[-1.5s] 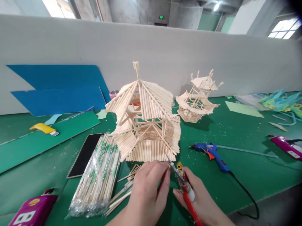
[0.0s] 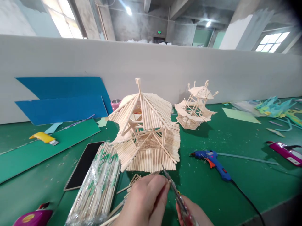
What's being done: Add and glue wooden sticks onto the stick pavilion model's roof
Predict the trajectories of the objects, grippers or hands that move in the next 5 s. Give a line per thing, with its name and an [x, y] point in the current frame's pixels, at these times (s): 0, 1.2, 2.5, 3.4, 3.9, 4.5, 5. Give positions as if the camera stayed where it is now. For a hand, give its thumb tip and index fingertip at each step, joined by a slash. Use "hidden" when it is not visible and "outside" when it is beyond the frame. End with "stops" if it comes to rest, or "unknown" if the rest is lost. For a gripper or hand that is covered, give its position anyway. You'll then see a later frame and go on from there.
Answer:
red and yellow handled scissors: [183, 206] [183, 208] [189, 207] [184, 202] [182, 210] [180, 200] [197, 197]
long wooden stick: hidden hidden [128, 213] [129, 204] [129, 207] [145, 192] [142, 202]
left hand: [166, 188]/[170, 202] [169, 194]/[171, 207] [169, 199]/[179, 205] [171, 193]/[180, 202] [174, 191]/[179, 203] [171, 198]/[173, 187] [170, 190]/[172, 193]
right hand: [170, 212]/[170, 209] [186, 217]/[181, 204] [190, 207]/[186, 202] [183, 194]/[178, 190] [180, 196]/[179, 196] [181, 198]/[180, 199] [198, 195]/[194, 198]

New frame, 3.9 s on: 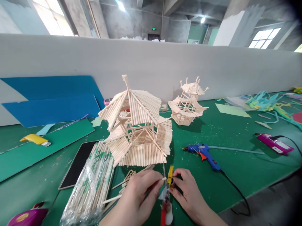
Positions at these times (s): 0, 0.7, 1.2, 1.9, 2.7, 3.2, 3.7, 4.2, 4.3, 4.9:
red and yellow handled scissors: [167, 196] [166, 189] [181, 185] [189, 175] [172, 165] stops
long wooden stick: [118, 198] [134, 183] [131, 193] [117, 195] hidden hidden hidden hidden hidden hidden
short wooden stick piece: hidden hidden hidden hidden [175, 122] [190, 142] [167, 147] [155, 135] [155, 132] [150, 124]
left hand: [161, 181]/[166, 192] [159, 187]/[161, 178] [158, 181]/[160, 183] [158, 174]/[160, 183] [150, 177]/[153, 175] [184, 165]/[187, 161] [171, 149]/[172, 154] [156, 136]/[160, 143] [154, 134]/[158, 137] [151, 126]/[153, 126]
right hand: [171, 187]/[171, 187] [172, 189]/[171, 190] [187, 185]/[185, 188] [201, 169]/[197, 161] [173, 124]/[172, 123] [191, 136]/[188, 145] [171, 152]/[166, 149] [160, 137]/[156, 136] [159, 133]/[155, 130] [157, 129]/[150, 123]

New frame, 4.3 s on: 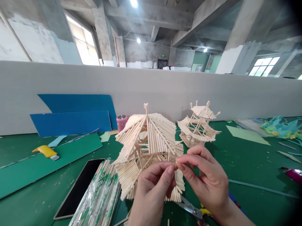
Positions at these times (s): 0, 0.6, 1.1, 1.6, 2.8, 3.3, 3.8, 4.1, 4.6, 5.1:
short wooden stick piece: [176, 163] [170, 153] [170, 153] [170, 152] [174, 151] stops
left hand: [176, 166]/[178, 170] [172, 157]/[172, 156] [173, 155]/[173, 156] stops
right hand: [180, 164]/[177, 163] [176, 159]/[171, 152] [176, 160]/[170, 149] [178, 161]/[171, 150] [183, 159]/[175, 150] [184, 159]/[176, 150] [184, 160]/[175, 151] [184, 160]/[175, 151] [178, 157]/[174, 149] [178, 156]/[173, 148]

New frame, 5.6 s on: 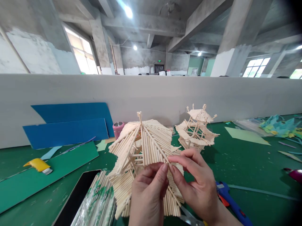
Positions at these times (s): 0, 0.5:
right hand: [174, 168]/[168, 161] [199, 168]/[198, 156]

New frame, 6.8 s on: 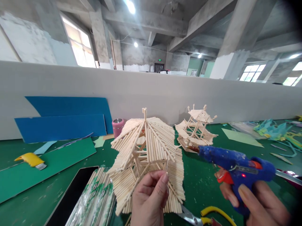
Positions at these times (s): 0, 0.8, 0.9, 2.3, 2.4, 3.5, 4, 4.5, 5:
short wooden stick piece: [167, 171] [178, 180] [179, 181] [173, 159] stops
left hand: [169, 174]/[166, 177] [178, 181]/[175, 182] [180, 185]/[177, 184] [174, 165]/[169, 163] stops

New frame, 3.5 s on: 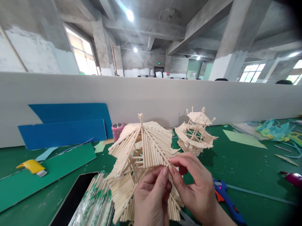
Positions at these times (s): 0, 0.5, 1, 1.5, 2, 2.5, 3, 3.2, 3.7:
left hand: [171, 170]/[165, 168] [170, 169]/[165, 168] [169, 169]/[165, 167] [170, 170]/[166, 168] [170, 171]/[165, 168] [170, 171]/[166, 168] [171, 171]/[165, 168] [170, 170]/[165, 167] [169, 181]/[163, 176]
right hand: [173, 169]/[169, 164] [173, 170]/[169, 164] [174, 170]/[170, 165] [175, 173]/[170, 165] [175, 173]/[171, 163] [175, 172]/[172, 162] [174, 171]/[169, 163] [174, 171]/[170, 162] [180, 174]/[177, 162]

